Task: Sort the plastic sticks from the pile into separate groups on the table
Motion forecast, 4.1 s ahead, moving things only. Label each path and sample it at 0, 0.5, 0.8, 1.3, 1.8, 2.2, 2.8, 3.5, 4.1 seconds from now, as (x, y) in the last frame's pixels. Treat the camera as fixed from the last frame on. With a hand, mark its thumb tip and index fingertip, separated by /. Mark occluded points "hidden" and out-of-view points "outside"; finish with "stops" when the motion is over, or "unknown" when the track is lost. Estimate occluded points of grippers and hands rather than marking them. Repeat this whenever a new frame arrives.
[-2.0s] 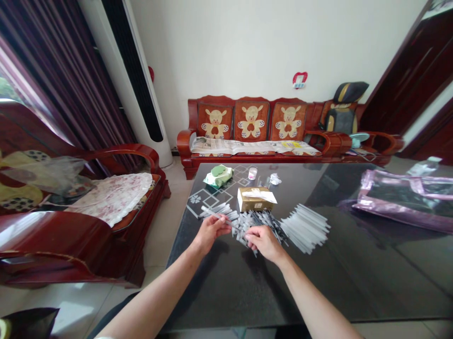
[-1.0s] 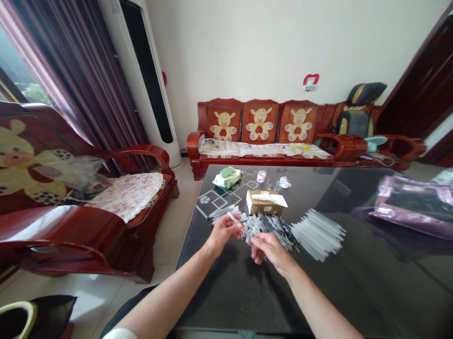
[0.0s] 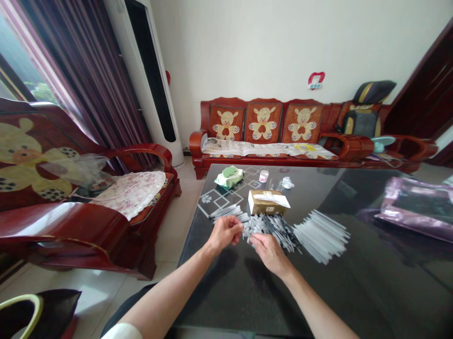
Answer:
translucent plastic stick: (240, 231) (242, 232) (260, 231) (282, 226) (318, 217) (320, 212) (326, 196) stops
thin pen refill: hidden hidden (231, 217) (240, 227) (246, 235) (248, 241) (268, 233) hidden hidden
left hand: (246, 225)/(242, 230) (237, 216)/(230, 230) (234, 213)/(232, 227) (244, 228)/(241, 228) (251, 237)/(248, 237) (252, 240)/(248, 239) (227, 227)/(231, 225) (229, 230)/(230, 230) (247, 231)/(247, 230)
right hand: (251, 237)/(253, 250) (253, 239)/(257, 251) (264, 233)/(269, 247) (284, 229)/(279, 228) (313, 223)/(309, 217) (254, 244)/(250, 249) (268, 229)/(266, 232) (263, 233)/(261, 237) (261, 231)/(258, 238)

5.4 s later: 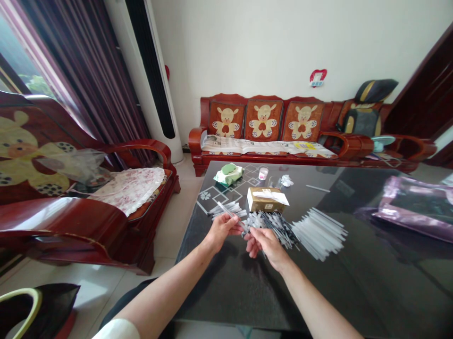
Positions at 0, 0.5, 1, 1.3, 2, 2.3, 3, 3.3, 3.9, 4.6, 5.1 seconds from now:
translucent plastic stick: (231, 217) (232, 216) (233, 216) (232, 216) (230, 215) (220, 211) (232, 218) (230, 217) (225, 211) (241, 227) (241, 228)
left hand: (240, 217)/(240, 221) (240, 216)/(240, 220) (240, 217)/(240, 220) (240, 217)/(240, 221) (238, 215)/(237, 219) (233, 211)/(232, 215) (238, 217)/(238, 219) (236, 215)/(235, 218) (237, 216)/(235, 216) (244, 223)/(245, 223) (245, 225)/(242, 232)
right hand: (251, 229)/(247, 239) (251, 228)/(247, 239) (249, 231)/(247, 238) (250, 230)/(247, 239) (250, 233)/(249, 240) (272, 222)/(270, 226) (253, 227)/(252, 240) (253, 233)/(253, 240) (275, 226)/(275, 232) (249, 234)/(243, 243) (251, 234)/(250, 248)

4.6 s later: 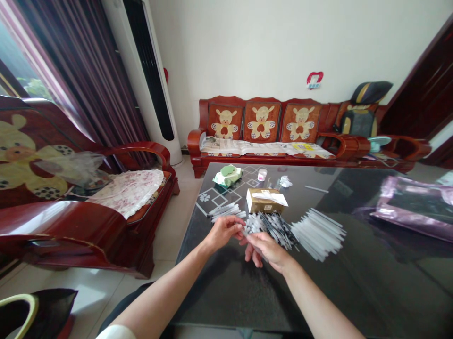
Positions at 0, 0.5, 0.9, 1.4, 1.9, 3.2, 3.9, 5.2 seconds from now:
translucent plastic stick: (241, 229) (240, 229) (241, 230) (241, 231) (242, 230) (242, 230) (257, 227) hidden
thin pen refill: hidden hidden hidden hidden hidden hidden (225, 209) (249, 234)
left hand: (243, 224)/(244, 224) (244, 226)/(241, 233) (242, 221)/(232, 236) (246, 230)/(243, 235) (243, 223)/(235, 238) (242, 224)/(242, 235) (224, 206)/(225, 218) (248, 238)/(245, 233)
right hand: (248, 235)/(242, 244) (250, 236)/(250, 249) (250, 236)/(251, 244) (249, 234)/(247, 249) (250, 237)/(251, 244) (250, 234)/(251, 245) (263, 229)/(263, 240) (256, 236)/(251, 234)

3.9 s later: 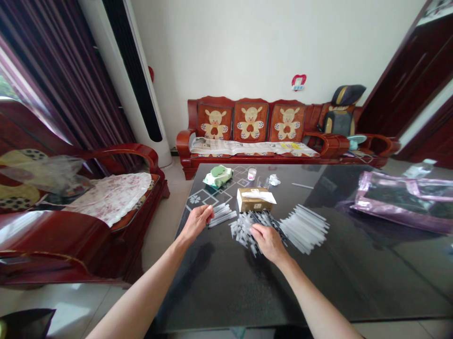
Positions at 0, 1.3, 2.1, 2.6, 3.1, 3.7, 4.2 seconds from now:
thin pen refill: (214, 210) (239, 233) (256, 225) hidden hidden hidden hidden
left hand: (213, 206)/(214, 219) (238, 237)/(235, 232) (210, 223)/(215, 221) (218, 230)/(220, 227) unknown
right hand: (252, 228)/(253, 238) (246, 235)/(241, 233) (256, 223)/(256, 221) (254, 225)/(253, 224) (244, 229)/(242, 236) (238, 230)/(235, 241) (237, 234)/(237, 240)

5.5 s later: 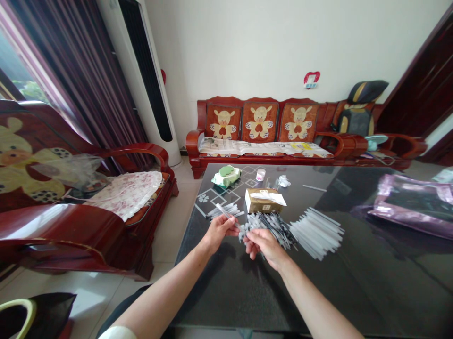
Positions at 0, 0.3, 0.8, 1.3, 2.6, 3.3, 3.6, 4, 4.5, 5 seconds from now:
translucent plastic stick: (229, 218) (229, 218) (227, 216) (222, 213) (236, 223) (238, 229) stops
left hand: (236, 218)/(237, 222) (236, 218)/(238, 222) (234, 216)/(235, 220) (231, 214)/(232, 218) (244, 227)/(245, 225) (242, 225)/(239, 230) stops
right hand: (247, 231)/(246, 241) (248, 231)/(245, 241) (247, 235)/(249, 240) (269, 228)/(268, 233) (247, 233)/(244, 242) (246, 235)/(244, 247) (244, 235)/(248, 247) (245, 235)/(246, 247) stops

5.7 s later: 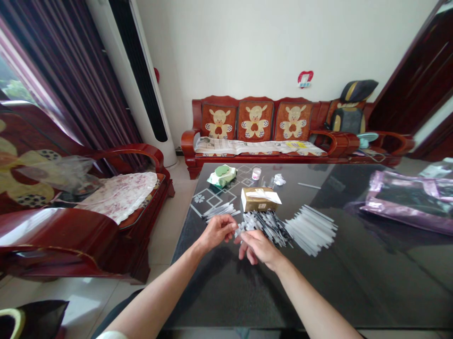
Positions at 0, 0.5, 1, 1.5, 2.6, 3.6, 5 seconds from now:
translucent plastic stick: (236, 229) (236, 229) (247, 231) (256, 220) hidden hidden hidden
thin pen refill: hidden hidden (218, 212) (230, 222) (240, 236) (270, 233) hidden
left hand: (239, 225)/(236, 229) (237, 223)/(233, 228) (222, 210)/(219, 216) (232, 220)/(231, 223) (243, 234)/(241, 232) (221, 229)/(227, 226) (219, 227)/(222, 226)
right hand: (241, 232)/(237, 243) (239, 235)/(241, 244) (248, 233)/(252, 245) (265, 227)/(259, 223) (244, 239)/(241, 244) (272, 232)/(273, 240) (273, 234)/(272, 241)

